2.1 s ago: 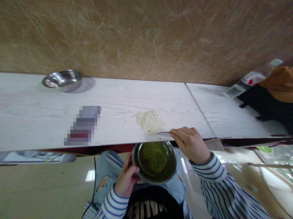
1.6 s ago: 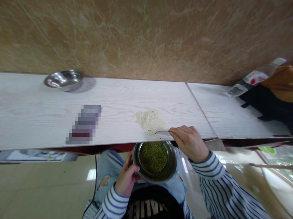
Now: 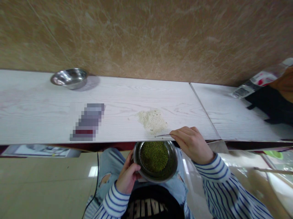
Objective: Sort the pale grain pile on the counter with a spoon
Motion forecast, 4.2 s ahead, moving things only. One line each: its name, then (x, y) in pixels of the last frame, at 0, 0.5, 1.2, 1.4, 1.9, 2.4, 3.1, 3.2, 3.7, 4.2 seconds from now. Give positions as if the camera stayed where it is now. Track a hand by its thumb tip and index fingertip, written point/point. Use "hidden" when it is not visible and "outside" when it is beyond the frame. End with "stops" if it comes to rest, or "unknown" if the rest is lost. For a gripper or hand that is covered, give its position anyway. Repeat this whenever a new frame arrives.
metal spoon: (167, 135) (164, 131) (162, 130) (160, 131) (167, 127) (163, 129) (164, 131) (164, 132) (162, 131) (160, 129)
right hand: (174, 137)/(170, 135) (169, 133)/(165, 131) (166, 133)/(163, 132) (165, 133)/(161, 132) (171, 129)/(168, 127) (167, 131)/(164, 129) (169, 133)/(166, 132) (170, 134)/(166, 133) (167, 133)/(163, 132) (165, 130)/(161, 129)

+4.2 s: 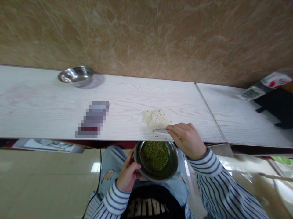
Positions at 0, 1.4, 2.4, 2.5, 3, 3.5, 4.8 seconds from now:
steel bowl of green mung beans: (156, 160) (160, 160) (164, 159) stops
metal spoon: (164, 129) (171, 140) (187, 122) (185, 121) (186, 129) (181, 133) (186, 133)
left hand: (140, 164)/(136, 148) (144, 163)/(141, 145) (148, 162)/(143, 146) (148, 162)/(143, 145) (150, 163)/(145, 146) stops
right hand: (169, 131)/(166, 129) (177, 142)/(173, 140) (192, 124)/(189, 123) (190, 123)/(186, 122) (190, 131)/(186, 130) (187, 136)/(182, 135) (193, 137)/(187, 135)

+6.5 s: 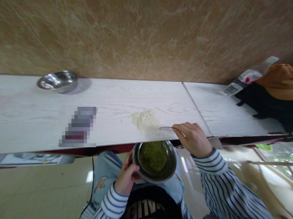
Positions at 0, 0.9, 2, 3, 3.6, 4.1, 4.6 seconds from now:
metal spoon: (170, 127) (163, 124) (172, 129) (168, 137) (161, 120) (160, 120) (155, 112)
left hand: (139, 166)/(135, 149) (136, 166)/(133, 150) (139, 167)/(135, 150) (140, 167)/(136, 150) (136, 165)/(131, 149) stops
right hand: (174, 130)/(171, 129) (168, 125)/(164, 124) (177, 131)/(173, 129) (172, 141)/(169, 139) (165, 122)/(164, 121) (163, 122)/(161, 121) (158, 112)/(156, 112)

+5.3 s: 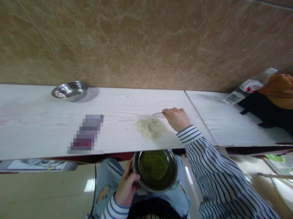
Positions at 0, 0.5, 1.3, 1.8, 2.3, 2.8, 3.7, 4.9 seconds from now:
metal spoon: (161, 113) (159, 119) (163, 130) (164, 133) (168, 139) (166, 146) (165, 131) (163, 143)
right hand: (164, 114)/(162, 114) (162, 119)/(159, 119) (166, 130)/(163, 130) (167, 134)/(164, 134) (174, 141)/(170, 140) (171, 148)/(167, 147) (170, 133)/(167, 132) (168, 144)/(163, 143)

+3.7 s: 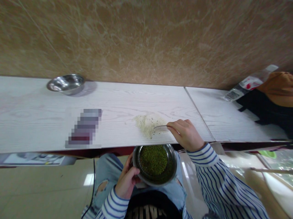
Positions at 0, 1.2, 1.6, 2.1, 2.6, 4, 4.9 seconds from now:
metal spoon: (165, 126) (162, 137) (162, 132) (163, 137) (164, 136) (160, 137) (173, 132)
right hand: (169, 128)/(166, 126) (167, 139)/(162, 138) (167, 134)/(163, 133) (170, 138)/(165, 137) (170, 138)/(166, 137) (164, 139)/(161, 138) (177, 136)/(174, 134)

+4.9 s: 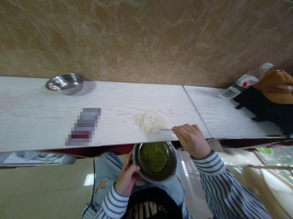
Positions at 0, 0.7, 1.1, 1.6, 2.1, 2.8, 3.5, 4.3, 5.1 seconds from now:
metal spoon: (171, 129) (171, 135) (168, 140) (164, 128) (162, 130) (163, 137) stops
right hand: (175, 133)/(172, 131) (176, 138)/(172, 137) (173, 142)/(169, 140) (167, 130)/(166, 130) (166, 133)/(164, 131) (168, 139)/(165, 138) stops

